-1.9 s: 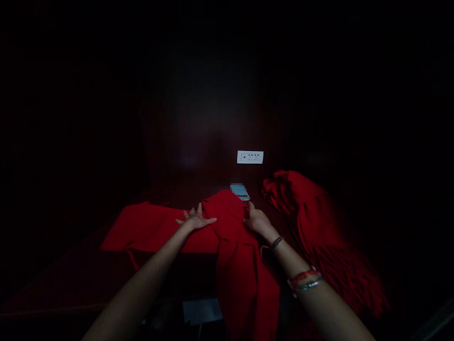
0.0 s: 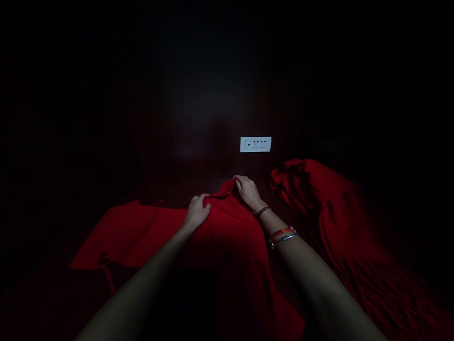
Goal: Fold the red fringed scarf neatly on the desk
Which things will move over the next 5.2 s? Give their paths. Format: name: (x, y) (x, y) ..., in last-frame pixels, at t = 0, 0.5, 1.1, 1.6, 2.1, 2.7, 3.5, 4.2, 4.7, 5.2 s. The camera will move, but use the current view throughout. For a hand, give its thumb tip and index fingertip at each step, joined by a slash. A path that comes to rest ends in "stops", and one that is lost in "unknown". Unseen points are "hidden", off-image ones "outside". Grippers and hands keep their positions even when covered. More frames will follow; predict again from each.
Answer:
red fringed scarf: (223, 230) (225, 236) (221, 231) (221, 236) (230, 238) (230, 236) (222, 234) (226, 237) (226, 240) (231, 235)
left hand: (208, 204)/(210, 196) (205, 207)/(211, 197) (202, 202)/(202, 205) (198, 199)/(195, 198) (228, 229)/(217, 210) (226, 229)/(214, 212) (222, 229)/(211, 214) (216, 220)/(203, 209) (210, 216)/(193, 208) (214, 220)/(213, 208)
right hand: (237, 180)/(233, 177) (228, 209)/(223, 203) (215, 192)/(215, 185) (225, 193)/(228, 186) (247, 216)/(245, 206) (246, 207)/(242, 204) (219, 183)/(218, 186) (209, 204)/(204, 199) (214, 202)/(213, 203) (226, 213)/(223, 205)

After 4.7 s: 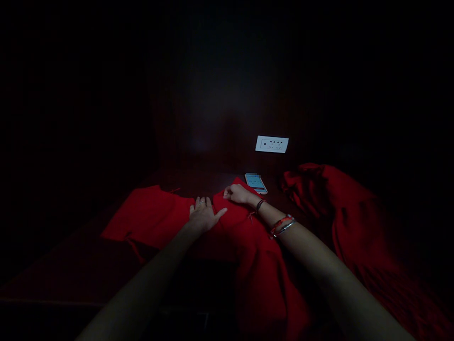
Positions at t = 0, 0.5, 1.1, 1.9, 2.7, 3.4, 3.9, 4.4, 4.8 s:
red fringed scarf: (236, 232) (241, 229) (244, 236) (251, 256) (248, 246) (245, 245) (244, 245) (241, 248) (240, 246)
left hand: (223, 208)/(207, 199) (227, 212)/(226, 201) (238, 218)/(237, 205) (222, 254)/(229, 247) (224, 239)/(234, 229) (233, 236)/(231, 218) (237, 237)/(234, 225) (231, 242)/(236, 231) (227, 233)/(232, 222)
right hand: (227, 196)/(225, 196) (239, 207)/(236, 199) (268, 241)/(271, 217) (284, 277)/(279, 252) (280, 263)/(266, 232) (253, 253)/(251, 232) (252, 253)/(244, 223) (256, 244)/(241, 232) (249, 249)/(240, 233)

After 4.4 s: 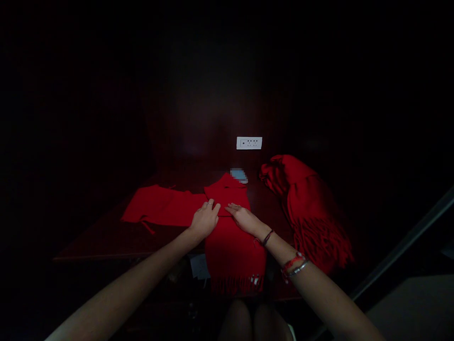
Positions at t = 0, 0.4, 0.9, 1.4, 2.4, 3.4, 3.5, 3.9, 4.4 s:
red fringed scarf: (224, 219) (223, 217) (224, 215) (222, 216) (225, 216) (225, 217) (224, 218) (223, 216) (218, 212)
left hand: (216, 215)/(220, 208) (213, 208)/(217, 203) (218, 212)/(215, 196) (218, 206)/(216, 193) (219, 216)/(221, 202) (216, 215)/(223, 207) (216, 211)/(219, 199) (215, 214)/(216, 204) (149, 189)/(147, 191)
right hand: (235, 215)/(224, 209) (228, 216)/(223, 209) (224, 211)/(229, 197) (230, 222)/(228, 219) (240, 236)/(235, 220) (253, 222)/(243, 214) (239, 207)/(236, 200) (231, 211)/(229, 203) (198, 193)/(196, 193)

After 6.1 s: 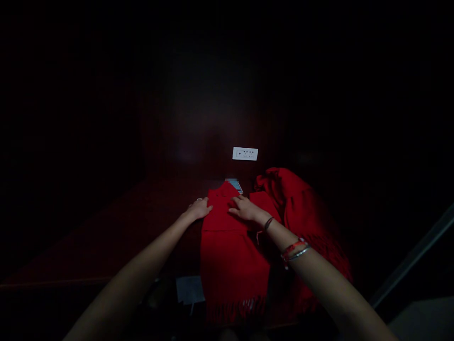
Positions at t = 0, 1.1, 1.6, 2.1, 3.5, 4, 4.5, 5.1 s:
red fringed scarf: (231, 233) (228, 235) (224, 228) (211, 233) (214, 226) (218, 225) (222, 225) (229, 225)
left hand: (213, 205)/(210, 199) (216, 210)/(217, 201) (204, 185)/(207, 180) unknown
right hand: (230, 208)/(232, 199) (236, 197)/(244, 193) (239, 170)/(240, 162) (221, 219)/(225, 209) (216, 213)/(216, 202) (222, 217)/(224, 208) unknown

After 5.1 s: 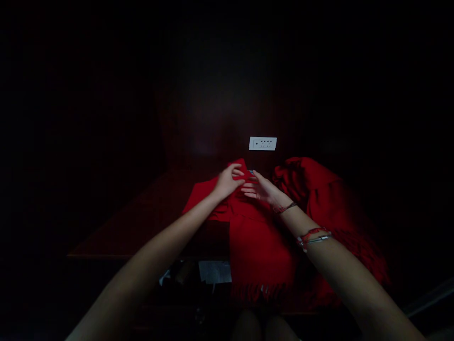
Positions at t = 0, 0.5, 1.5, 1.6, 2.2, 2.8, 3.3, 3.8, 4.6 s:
red fringed scarf: (247, 216) (251, 205) (257, 213) (256, 213) (247, 214) (215, 212) stops
left hand: (239, 177)/(239, 165) (206, 174)/(207, 168) (233, 189)/(232, 184) (232, 190)/(231, 185) (230, 205)/(231, 196) (208, 216)/(215, 198) (209, 211)/(216, 197) (196, 214)/(212, 201) (212, 202)/(209, 191)
right hand: (251, 175)/(245, 182) (284, 160)/(282, 154) (277, 183)/(272, 176) (259, 192)/(258, 187) (256, 200)/(255, 195) (237, 211)/(230, 204) (245, 191)/(243, 192) (248, 193)/(245, 193) (266, 202)/(262, 201)

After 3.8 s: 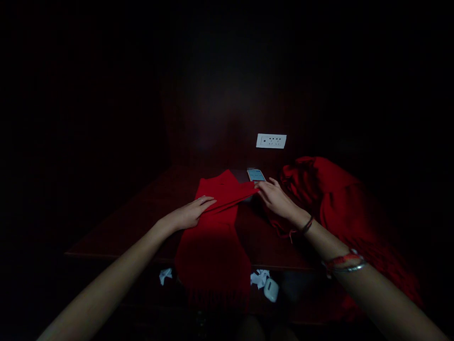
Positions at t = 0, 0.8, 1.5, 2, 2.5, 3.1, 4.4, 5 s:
left hand: (201, 214)/(218, 201) (218, 202)/(214, 189) (212, 200)/(212, 188) (206, 202)/(207, 186) (212, 214)/(218, 194) unknown
right hand: (257, 194)/(253, 193) (276, 204)/(272, 203) (232, 192)/(236, 191) (250, 186)/(252, 185) (231, 210)/(228, 192) (249, 216)/(241, 210) (227, 198)/(234, 201) (249, 196)/(251, 195)

